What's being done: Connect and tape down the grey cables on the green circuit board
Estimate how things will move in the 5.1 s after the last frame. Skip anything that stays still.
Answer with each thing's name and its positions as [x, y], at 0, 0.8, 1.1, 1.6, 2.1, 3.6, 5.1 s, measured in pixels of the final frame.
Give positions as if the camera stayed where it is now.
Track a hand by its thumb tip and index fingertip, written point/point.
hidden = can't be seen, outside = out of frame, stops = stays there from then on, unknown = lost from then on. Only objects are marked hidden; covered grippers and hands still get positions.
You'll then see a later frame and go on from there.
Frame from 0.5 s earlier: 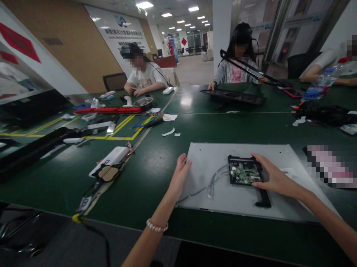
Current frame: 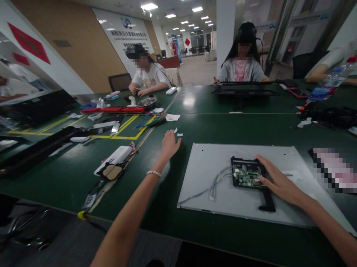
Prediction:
long white tape strip: [175, 131] [181, 131] [181, 131] [183, 134] [173, 133] [216, 147] [218, 150]
left hand: [180, 139]/[175, 131] [179, 137]/[180, 137] [181, 135]/[180, 137] [186, 138]/[182, 137] [183, 136]/[181, 136] [219, 159]/[221, 158] [216, 185]/[212, 161]

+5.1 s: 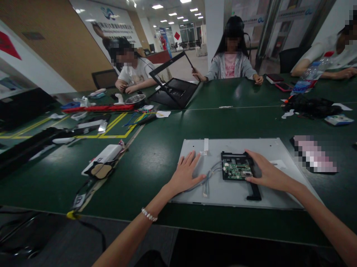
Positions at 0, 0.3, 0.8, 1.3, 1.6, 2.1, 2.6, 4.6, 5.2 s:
long white tape strip: [206, 145] [206, 145] [206, 145] [201, 145] [204, 146] [203, 164] [203, 167] [207, 169] [204, 163]
short white tape piece: [204, 154] [204, 154] [204, 154] [204, 154] [204, 154] [204, 154] [204, 154] [201, 154] [236, 146]
left hand: [205, 176]/[200, 155] [204, 177]/[200, 155] [193, 141]/[195, 135] [195, 145]/[199, 143] [196, 145]/[200, 143] [203, 176]/[207, 168] [206, 178]/[210, 170] [209, 181]/[210, 172] [215, 177]/[218, 169]
right hand: [249, 178]/[246, 151] [245, 174]/[242, 148] [221, 157]/[215, 142] [210, 148]/[207, 149] [220, 156]/[215, 156] [210, 180]/[208, 182] [215, 181]/[211, 181] [201, 152]/[198, 145] [240, 147]/[236, 147]

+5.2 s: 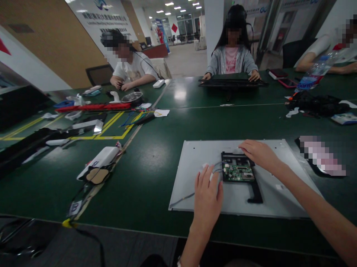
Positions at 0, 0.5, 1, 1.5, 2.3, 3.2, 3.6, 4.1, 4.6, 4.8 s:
green circuit board in black bracket with grey cables: [238, 168] [238, 168] [238, 168] [238, 168] [238, 168] [238, 168] [238, 168] [238, 168] [167, 150] [164, 145]
grey metal display panel: [240, 177] [240, 177] [240, 177] [238, 175] [220, 171] [191, 164] [180, 162] [175, 162] stops
long white tape strip: [206, 168] [139, 151] stops
short white tape piece: [240, 148] [241, 150] [245, 149] [173, 130] stops
left hand: [219, 184]/[222, 175] [247, 187]/[247, 174] [246, 187]/[247, 173] [250, 201]/[253, 184] [278, 219]/[274, 194] [226, 199]/[226, 178] [207, 190]/[210, 172] [192, 179]/[194, 164] [175, 159]/[177, 149] [172, 153]/[172, 144]
right hand: [244, 149]/[239, 149] [243, 154]/[238, 155] [247, 155]/[241, 151] [286, 190]/[280, 169] [265, 185]/[259, 168] [227, 184]/[218, 171] [210, 179]/[203, 166] [203, 178]/[197, 165] stops

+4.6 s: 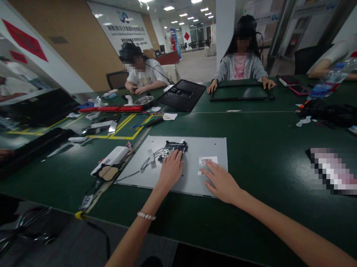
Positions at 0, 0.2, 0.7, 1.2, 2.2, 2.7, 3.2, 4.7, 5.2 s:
green circuit board in black bracket with grey cables: [173, 152] [171, 148] [166, 145] [166, 144] [166, 145] [163, 149] stops
long white tape strip: [151, 157] [151, 157] [151, 157] [151, 157] [151, 157] [144, 154] hidden [165, 133] [165, 133]
left hand: [181, 161]/[182, 152] [177, 156]/[178, 147] [175, 150]/[175, 141] [187, 139]/[187, 137] [174, 136]/[175, 134] [150, 158]/[147, 153] unknown

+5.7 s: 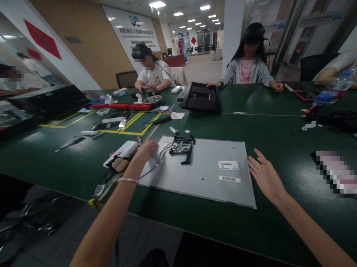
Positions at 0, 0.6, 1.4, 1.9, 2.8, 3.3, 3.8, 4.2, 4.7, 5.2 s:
green circuit board in black bracket with grey cables: [182, 146] [182, 146] [218, 153] [228, 160] [253, 169] [253, 169] [255, 170] [253, 170] [250, 170] [250, 170]
grey metal display panel: [200, 169] [223, 176] [240, 176] [240, 176] [240, 176] [251, 181] [255, 181] stops
short white tape piece: [187, 131] [187, 131] [187, 131] [187, 131] [187, 131] [187, 131] [187, 131] [187, 131] [190, 129] [258, 154]
left hand: [156, 141]/[158, 141] [174, 149]/[174, 145] [209, 162]/[207, 137] [215, 168]/[215, 143] [198, 160]/[191, 150] [208, 165]/[201, 152] [211, 167]/[206, 155] [202, 149]/[200, 141] [189, 130]/[190, 132] [252, 156]/[254, 154]
right hand: [259, 159]/[257, 150] [293, 165]/[288, 156] [239, 171]/[237, 144] [232, 171]/[230, 143] [269, 177]/[266, 161] [270, 173]/[270, 153] [259, 179]/[258, 149] [263, 171]/[265, 150] [264, 167]/[266, 148] [264, 165]/[260, 153]

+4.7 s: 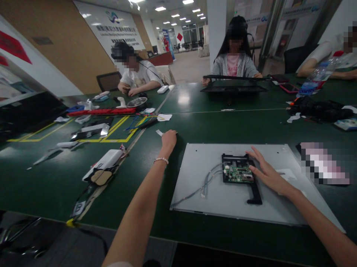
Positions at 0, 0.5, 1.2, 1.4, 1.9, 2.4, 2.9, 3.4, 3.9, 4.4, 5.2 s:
long white tape strip: [160, 133] [160, 133] [160, 133] [161, 133] [164, 134] [221, 147] [224, 154] [236, 162] [241, 171] [210, 177] [209, 176]
short white tape piece: [176, 133] [245, 155] [263, 161] [262, 163] [266, 164] stops
left hand: [175, 134]/[177, 136] [238, 157]/[241, 155] [191, 136]/[194, 131] [166, 133]/[165, 125] [166, 135]/[167, 134] [217, 154]/[219, 152] [219, 159]/[222, 157] [230, 167]/[236, 165] [230, 172]/[235, 174] [201, 179]/[207, 174] [210, 189]/[216, 180]
right hand: [251, 167]/[252, 147] [251, 165]/[246, 153] [265, 163]/[261, 161] [270, 166]/[263, 163] [274, 169]/[262, 163] [272, 165]/[262, 159] [263, 165]/[254, 158] [246, 164]/[240, 160] [255, 174]/[249, 174] [225, 185]/[218, 183] [217, 194]/[212, 188]

